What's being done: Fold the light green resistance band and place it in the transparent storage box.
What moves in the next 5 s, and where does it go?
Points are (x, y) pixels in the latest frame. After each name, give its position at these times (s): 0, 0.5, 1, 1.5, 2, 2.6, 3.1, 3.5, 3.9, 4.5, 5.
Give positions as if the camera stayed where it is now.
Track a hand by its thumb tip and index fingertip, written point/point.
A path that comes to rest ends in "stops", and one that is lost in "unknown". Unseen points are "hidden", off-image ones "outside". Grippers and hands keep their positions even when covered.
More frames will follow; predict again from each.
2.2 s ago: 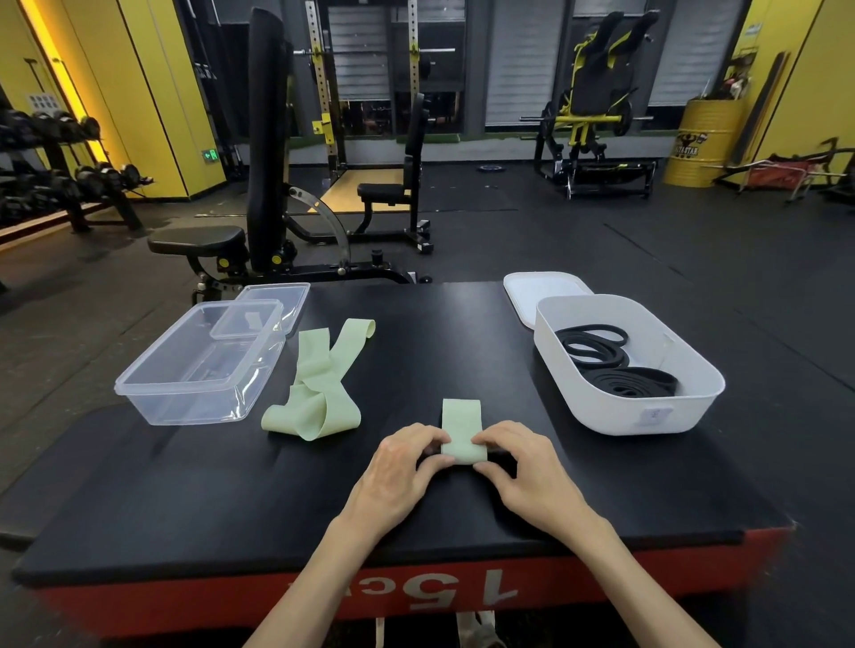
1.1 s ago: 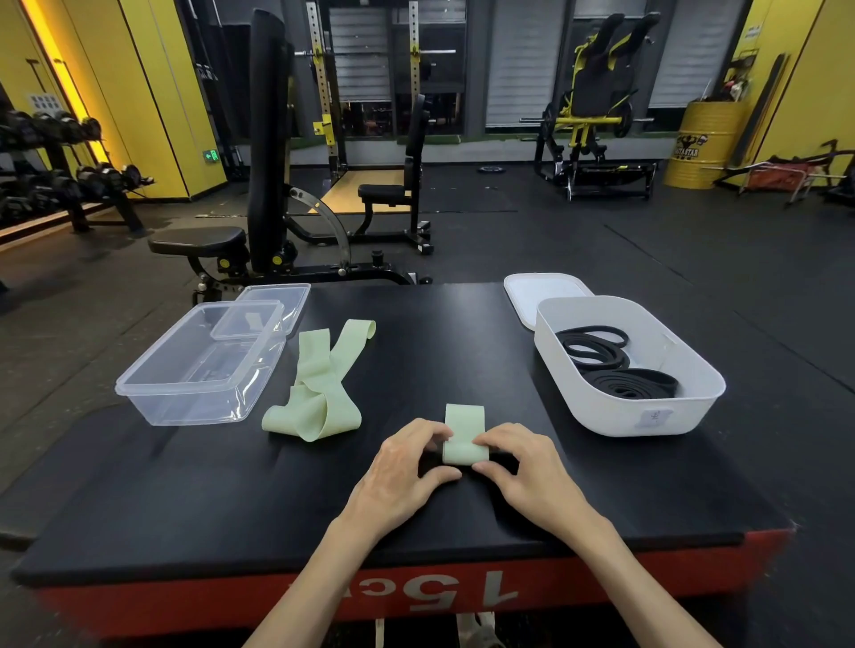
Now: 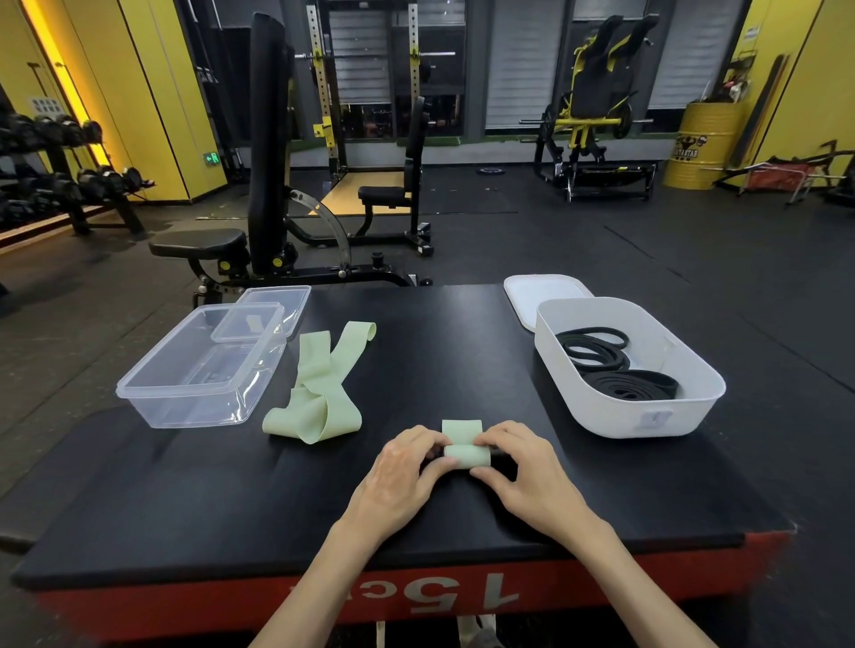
light green resistance band: (465, 450) (464, 450) (465, 451) (465, 452) (464, 452) (464, 454) (465, 450) (465, 446) (464, 447) (454, 433) (358, 383)
left hand: (457, 454)/(452, 445) (456, 461)/(451, 444) (465, 466)/(454, 439) (461, 456)/(453, 443) (456, 462)/(452, 444) (452, 451)/(453, 440) (451, 442)/(453, 431) (450, 433)/(456, 426) (452, 439)/(455, 429) (459, 435)/(462, 419) (363, 382)/(365, 371)
right hand: (471, 469)/(473, 442) (470, 464)/(471, 443) (476, 464)/(473, 445) (475, 467)/(473, 446) (473, 464)/(474, 446) (470, 469)/(472, 445) (471, 458)/(472, 437) (479, 444)/(472, 424) (475, 447)/(468, 434) (462, 440)/(456, 416) (401, 381)/(393, 368)

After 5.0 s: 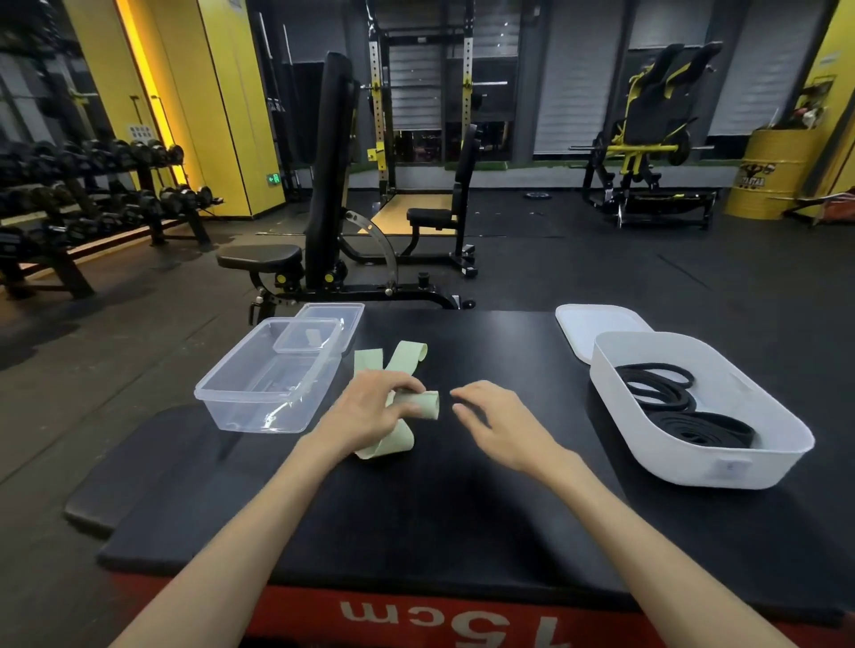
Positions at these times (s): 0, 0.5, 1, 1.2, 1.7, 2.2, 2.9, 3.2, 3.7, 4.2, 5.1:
light green resistance band: (417, 405) (296, 362) (283, 388) (277, 408) (286, 422) stops
light green resistance band: (394, 379) (394, 379) (394, 379) (394, 379) (394, 379) (394, 379) (394, 379) (387, 398) (394, 387) (417, 352) (474, 334)
left hand: (420, 403)/(423, 393) (307, 362)/(305, 355) (284, 389)/(283, 386) (276, 404)/(284, 403) (279, 406)/(291, 410) (290, 400)/(293, 401) (377, 398)/(370, 383) (374, 405)/(362, 378) (393, 404)/(404, 413) (443, 380)/(462, 366) (504, 321)/(488, 282)
right hand: (458, 406)/(450, 392) (401, 391)/(407, 398) (399, 396)/(404, 407) (400, 399)/(401, 407) (403, 404)/(403, 406) (402, 398)/(402, 405) (406, 404)/(396, 409) (402, 411)/(394, 401) (404, 395)/(405, 394) (457, 365)/(443, 353) (497, 269)/(488, 263)

